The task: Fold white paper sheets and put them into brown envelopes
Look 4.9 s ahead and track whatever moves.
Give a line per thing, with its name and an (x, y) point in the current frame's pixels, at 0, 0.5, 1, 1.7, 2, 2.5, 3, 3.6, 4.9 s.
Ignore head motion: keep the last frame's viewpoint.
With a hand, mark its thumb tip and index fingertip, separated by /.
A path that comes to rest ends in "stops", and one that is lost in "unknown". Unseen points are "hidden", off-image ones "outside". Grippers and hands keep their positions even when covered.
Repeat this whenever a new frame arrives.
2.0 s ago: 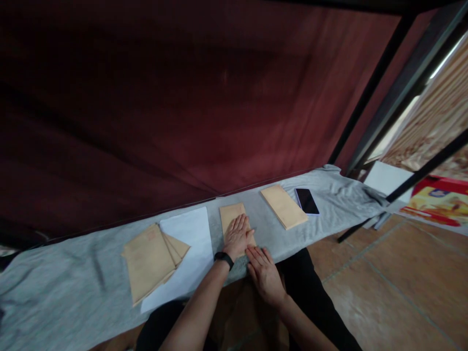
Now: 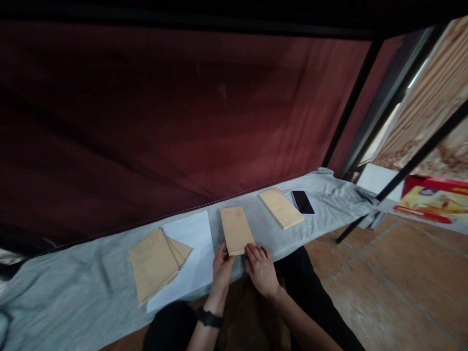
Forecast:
brown envelope: (237, 229) (241, 217) (241, 229) (280, 204) stops
left hand: (234, 253)/(227, 241) (244, 252)/(239, 243) (249, 249)/(248, 250) (238, 256)/(240, 253) (239, 257)/(243, 256) (239, 259)/(244, 256) (240, 262)/(247, 259) (226, 259)/(222, 247) (211, 261)/(210, 256)
right hand: (249, 259)/(244, 247) (255, 238)/(250, 235) (253, 246)/(253, 249) (284, 217)/(291, 225) (286, 219)/(290, 225) (285, 220)/(288, 225) (286, 223)/(288, 227) (289, 226)/(288, 228) (257, 237)/(258, 241)

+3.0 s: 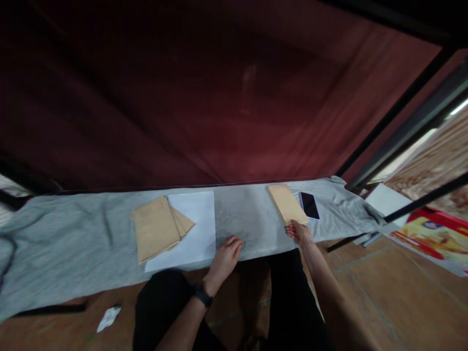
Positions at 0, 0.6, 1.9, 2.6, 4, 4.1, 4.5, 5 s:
white paper sheet: (184, 229) (184, 229) (186, 227) (214, 215) (246, 219) (248, 220) stops
left hand: (239, 247)/(246, 246) (226, 241)/(223, 228) (211, 239)/(210, 235) (226, 239)/(229, 240) (246, 250)/(245, 235) (247, 250)/(245, 233) (251, 254)/(248, 233) (248, 245)/(257, 238)
right hand: (289, 221)/(291, 225) (291, 224)/(290, 227) (259, 227)/(258, 232) (234, 223)/(232, 227) (256, 220)/(255, 209) (250, 228)/(248, 217) (251, 232)/(248, 221) (259, 228)/(258, 218)

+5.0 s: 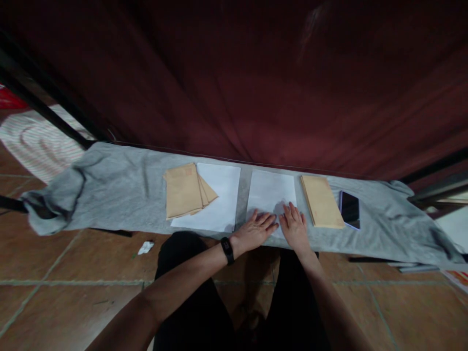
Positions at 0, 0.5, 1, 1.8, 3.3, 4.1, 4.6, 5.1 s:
left hand: (267, 232)/(278, 228) (267, 234)/(275, 224) (269, 226)/(273, 216) (260, 208)/(259, 194) (250, 207)/(256, 199) (264, 212)/(264, 197) stops
right hand: (282, 218)/(283, 207) (276, 217)/(275, 206) (274, 217)/(274, 205) (274, 216)/(273, 205) (261, 203)/(260, 192) (276, 194)/(278, 184) (264, 199)/(259, 190) (262, 184)/(259, 177)

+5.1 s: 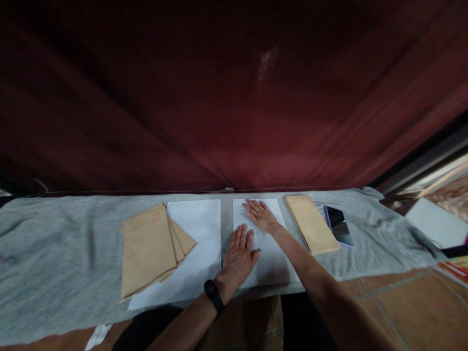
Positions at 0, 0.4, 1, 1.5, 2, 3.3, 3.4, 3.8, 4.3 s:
left hand: (257, 251)/(253, 233) (258, 251)/(253, 232) (256, 252)/(252, 233) (273, 279)/(269, 252) (266, 278)/(261, 252) (264, 277)/(261, 255) (265, 278)/(261, 255) (263, 274)/(261, 254) (265, 243)/(256, 227)
right hand: (249, 215)/(244, 206) (254, 223)/(251, 210) (279, 253)/(280, 236) (279, 253)/(280, 236) (279, 253)/(281, 236) (279, 253)/(281, 236) (279, 253)/(280, 236) (273, 260)/(270, 242) (271, 253)/(268, 238)

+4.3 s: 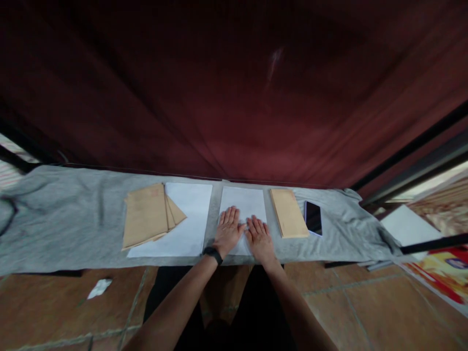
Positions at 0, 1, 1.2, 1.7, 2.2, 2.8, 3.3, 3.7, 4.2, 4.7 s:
white paper sheet: (242, 219) (242, 219) (242, 219) (242, 219) (242, 219) (242, 219) (242, 219) (242, 220) (240, 224) (241, 232)
left hand: (244, 224)/(239, 211) (239, 229)/(235, 214) (239, 229)/(236, 215) (235, 227)/(236, 215) (241, 203)/(240, 193) (233, 218)/(231, 206) (231, 254)/(229, 235) (224, 257)/(231, 243) (219, 256)/(230, 253) (208, 257)/(223, 252)
right hand: (248, 233)/(248, 221) (249, 234)/(250, 221) (249, 234)/(250, 221) (243, 230)/(241, 219) (245, 208)/(244, 199) (248, 222)/(250, 208) (256, 249)/(258, 232) (258, 259)/(259, 240) (268, 259)/(259, 244) (267, 257)/(261, 253)

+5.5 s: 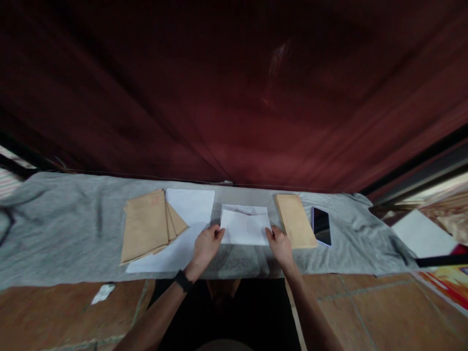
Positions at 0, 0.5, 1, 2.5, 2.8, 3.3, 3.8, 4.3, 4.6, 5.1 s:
left hand: (222, 230)/(221, 238) (222, 221)/(219, 226) (223, 221)/(220, 221) (239, 224)/(234, 211) (239, 224)/(233, 211) (238, 225)/(234, 212) (239, 224)/(234, 211) (239, 225)/(234, 211) (251, 222)/(245, 210) (242, 221)/(231, 208)
right hand: (267, 229)/(267, 234) (265, 221)/(267, 222) (266, 218)/(270, 214) (248, 226)/(250, 214) (259, 224)/(262, 213) (250, 225)/(251, 213) (247, 219)/(249, 208) (257, 219)/(262, 208) stops

